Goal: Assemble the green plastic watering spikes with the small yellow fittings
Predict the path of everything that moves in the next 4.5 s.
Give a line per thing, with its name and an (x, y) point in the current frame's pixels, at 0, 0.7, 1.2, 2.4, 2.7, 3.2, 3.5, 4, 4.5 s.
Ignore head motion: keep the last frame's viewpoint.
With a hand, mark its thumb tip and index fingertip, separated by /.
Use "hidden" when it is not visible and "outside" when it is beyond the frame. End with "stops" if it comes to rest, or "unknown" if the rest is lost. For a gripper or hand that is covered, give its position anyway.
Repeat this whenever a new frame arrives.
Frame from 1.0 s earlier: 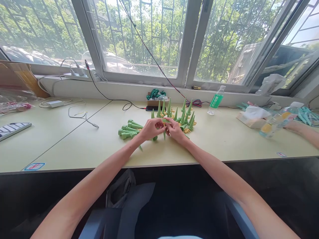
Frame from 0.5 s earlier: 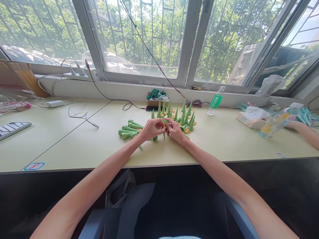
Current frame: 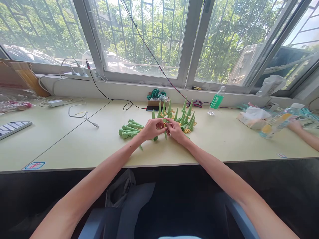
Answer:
left hand: (165, 129)/(162, 129) (167, 129)/(162, 129) (168, 129)/(161, 130) (168, 131)/(162, 129) (166, 126)/(161, 129) (166, 127)/(161, 129) (165, 125)/(160, 128) (165, 125)/(162, 127) (167, 123)/(165, 122)

